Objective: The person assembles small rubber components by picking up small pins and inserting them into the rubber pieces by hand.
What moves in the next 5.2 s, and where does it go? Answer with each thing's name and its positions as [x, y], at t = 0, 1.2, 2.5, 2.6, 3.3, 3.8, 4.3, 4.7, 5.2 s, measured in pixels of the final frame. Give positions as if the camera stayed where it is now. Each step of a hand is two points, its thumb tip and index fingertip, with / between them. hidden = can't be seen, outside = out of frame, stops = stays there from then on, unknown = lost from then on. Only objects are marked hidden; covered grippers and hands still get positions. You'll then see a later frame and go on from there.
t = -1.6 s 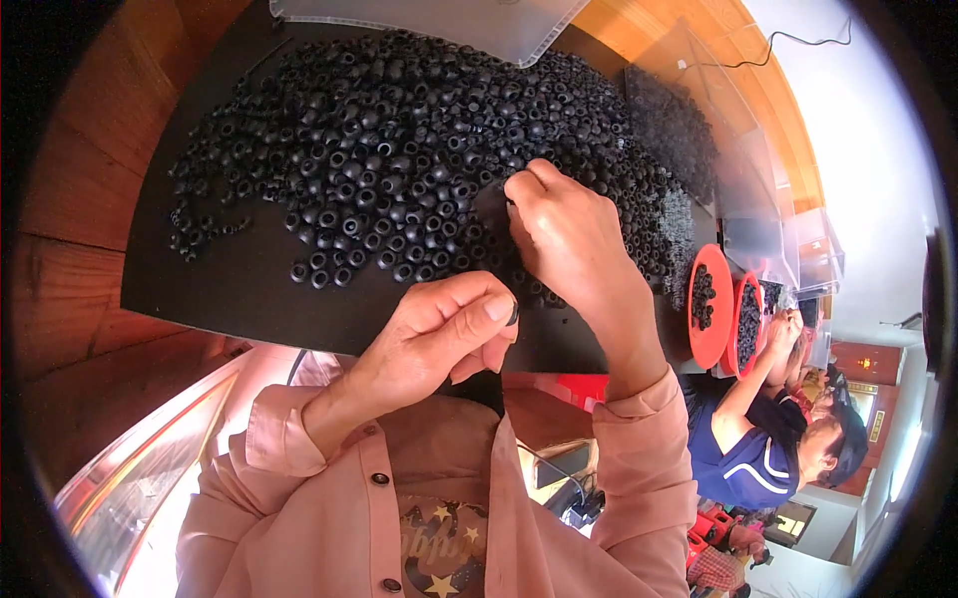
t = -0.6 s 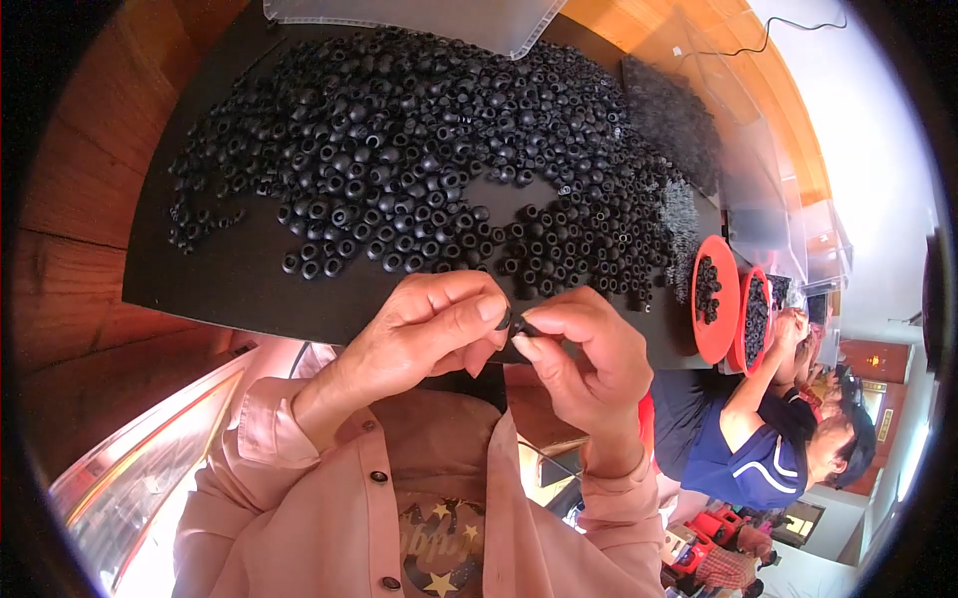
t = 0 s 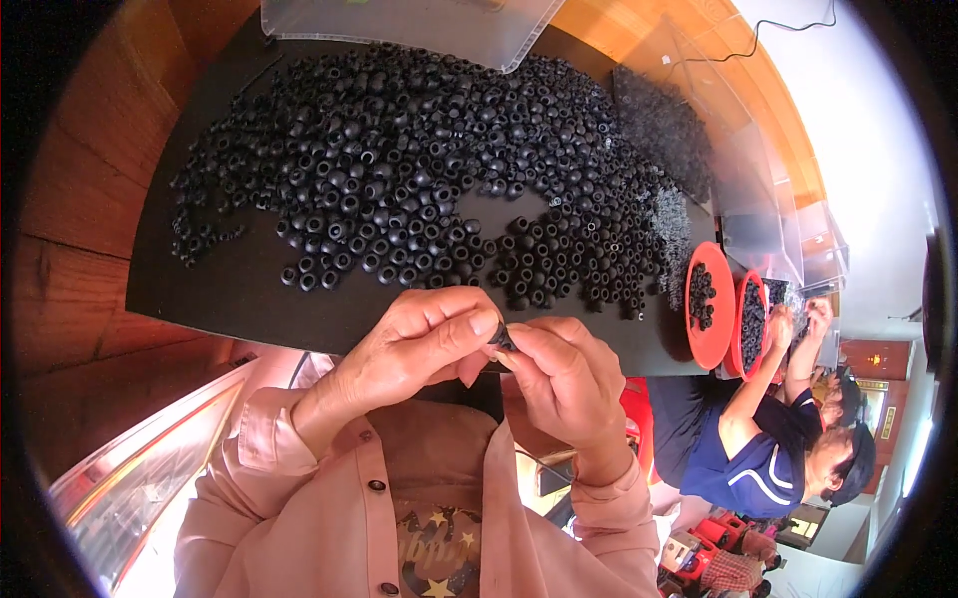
black rubber piece: [498, 333] [504, 338] [500, 361] [501, 362] [499, 364] [490, 364] [490, 348] [496, 333] [497, 336]
left hand: [491, 312]/[494, 351] [497, 314]/[496, 354] [495, 330]/[482, 369] [496, 332]/[485, 370] [497, 344]/[460, 377] [495, 334]/[481, 364] [481, 323]/[488, 352] [486, 324]/[491, 344] [484, 321]/[489, 341]
right hand: [501, 347]/[513, 329] [495, 351]/[513, 323] [484, 372]/[495, 304] [483, 378]/[490, 305] [468, 371]/[488, 346] [467, 376]/[482, 326] [460, 368]/[486, 320] [487, 347]/[511, 327] [489, 348]/[506, 328]

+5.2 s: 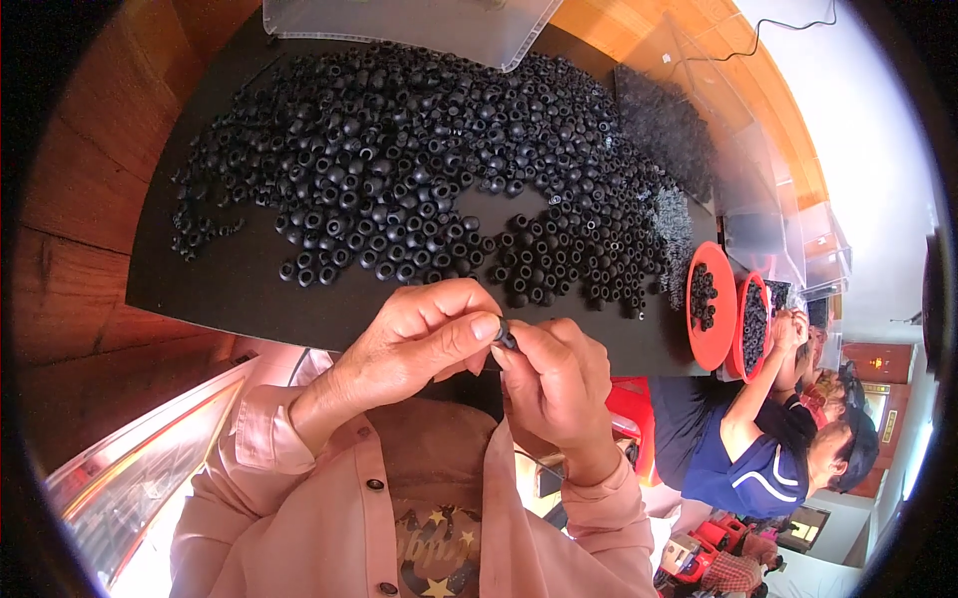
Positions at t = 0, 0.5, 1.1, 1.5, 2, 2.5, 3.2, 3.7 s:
black rubber piece: [503, 333] [508, 336] [505, 339] [491, 346] [491, 343] [499, 360] stops
right hand: [494, 346]/[512, 324] [506, 343]/[517, 337] [489, 352]/[514, 338] [482, 360]/[504, 347] [490, 358]/[501, 350] [488, 375]/[495, 319] [478, 368]/[502, 337] [485, 366]/[503, 336]

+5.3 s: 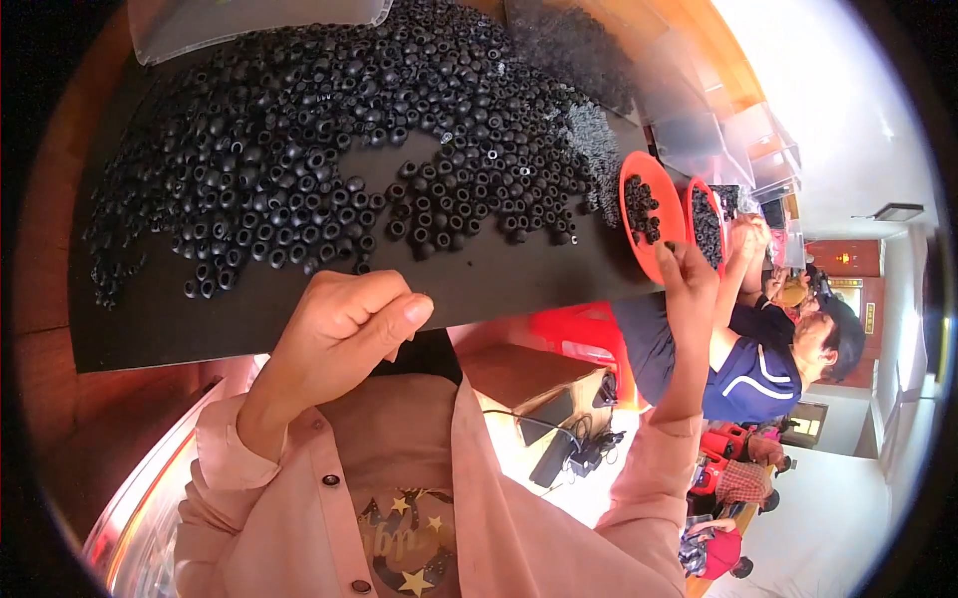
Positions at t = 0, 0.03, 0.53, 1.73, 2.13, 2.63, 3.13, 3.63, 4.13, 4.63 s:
black rubber piece: hidden hidden hidden [463, 157] [470, 230] [458, 244] [422, 283] [422, 278] [432, 272] [441, 275]
left hand: [423, 300]/[394, 334] [425, 300]/[395, 334] [439, 309]/[397, 331] [448, 323]/[398, 337] [443, 328]/[407, 339] [427, 316]/[401, 331] [406, 278]/[413, 293] [406, 266]/[414, 277] [416, 253]/[428, 282] [427, 263]/[437, 271]
right hand: [654, 261]/[656, 262] [658, 252]/[659, 253] [539, 246]/[542, 235] [475, 164]/[472, 151] [482, 242]/[482, 222] [464, 258]/[464, 230] [425, 298]/[418, 254] [411, 293]/[405, 230] [425, 292]/[427, 237] [426, 290]/[425, 236]

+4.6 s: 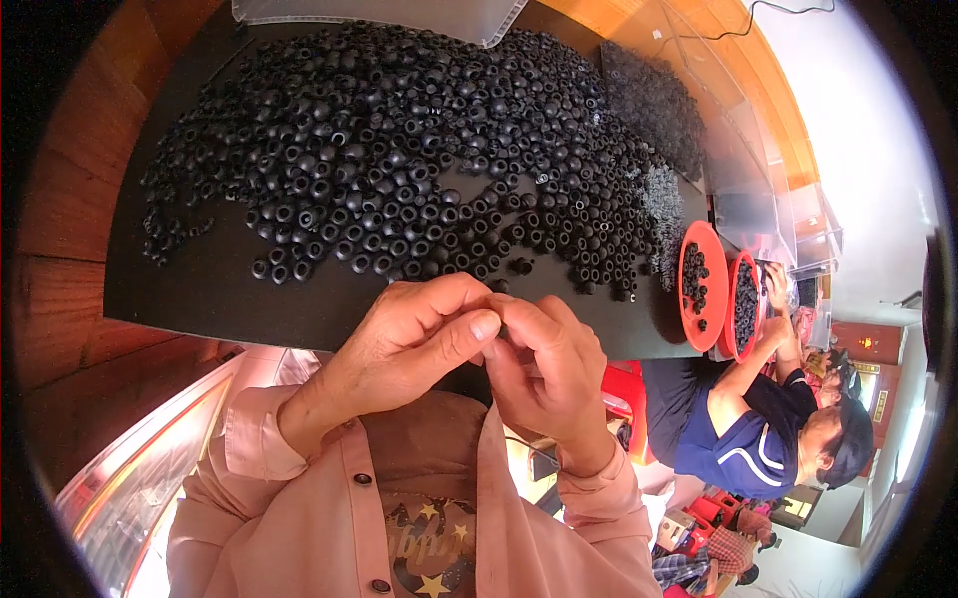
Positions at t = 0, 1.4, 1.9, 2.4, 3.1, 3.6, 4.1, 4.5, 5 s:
black rubber piece: [500, 329] [481, 322] [478, 324] [481, 326] [481, 328] [489, 323] hidden hidden hidden
left hand: [492, 319]/[497, 321] [467, 317]/[469, 327] [463, 320]/[471, 325] [466, 322]/[472, 326] [469, 322]/[472, 326] stops

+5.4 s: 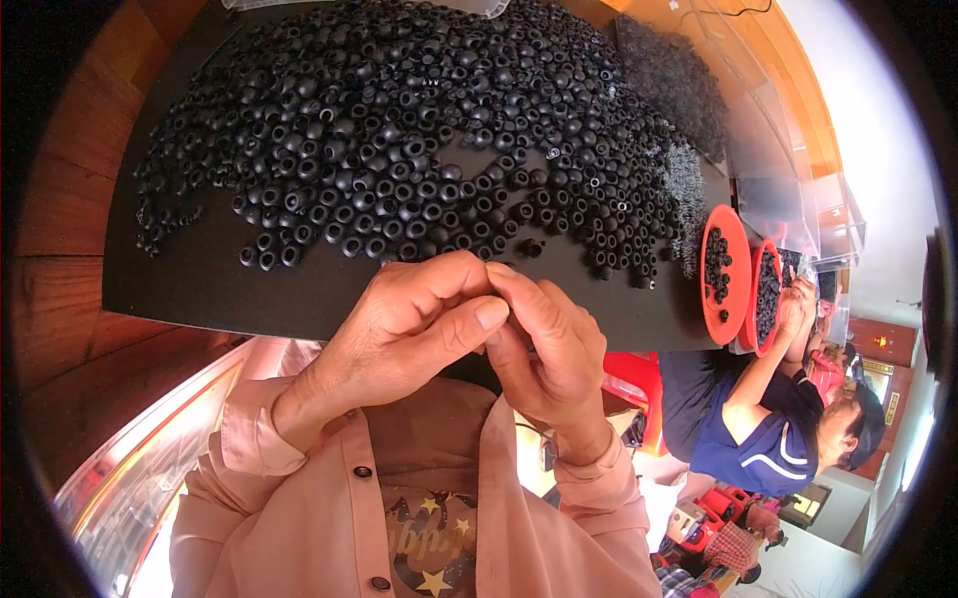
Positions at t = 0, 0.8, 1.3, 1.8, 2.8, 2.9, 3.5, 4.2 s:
left hand: [498, 308]/[494, 311] [505, 305]/[499, 312] [503, 303]/[496, 313] [500, 311]/[501, 308] [503, 311]/[516, 302] [504, 311]/[517, 302] [499, 308]/[505, 308] [501, 306]/[501, 305]

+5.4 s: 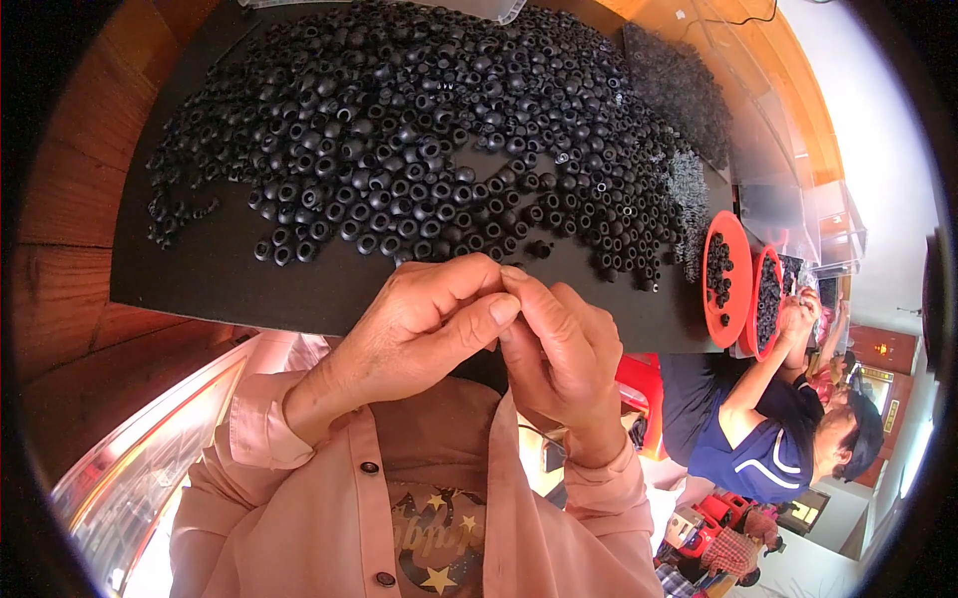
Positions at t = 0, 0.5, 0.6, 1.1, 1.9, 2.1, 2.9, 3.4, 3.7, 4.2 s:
left hand: [512, 304]/[510, 308] [508, 309]/[504, 314] [508, 308]/[504, 311] [487, 291]/[498, 313] [500, 299]/[498, 317] [491, 291]/[491, 317] [489, 292]/[497, 317] [487, 295]/[505, 310] [489, 296]/[503, 313] [494, 282]/[501, 317]
right hand: [509, 312]/[510, 274] [491, 317]/[507, 271] [504, 311]/[507, 276] [510, 317]/[511, 272] [492, 318]/[508, 264] [490, 317]/[503, 268] [493, 319]/[512, 277] [492, 322]/[508, 272] [495, 320]/[510, 273] [485, 322]/[511, 275]

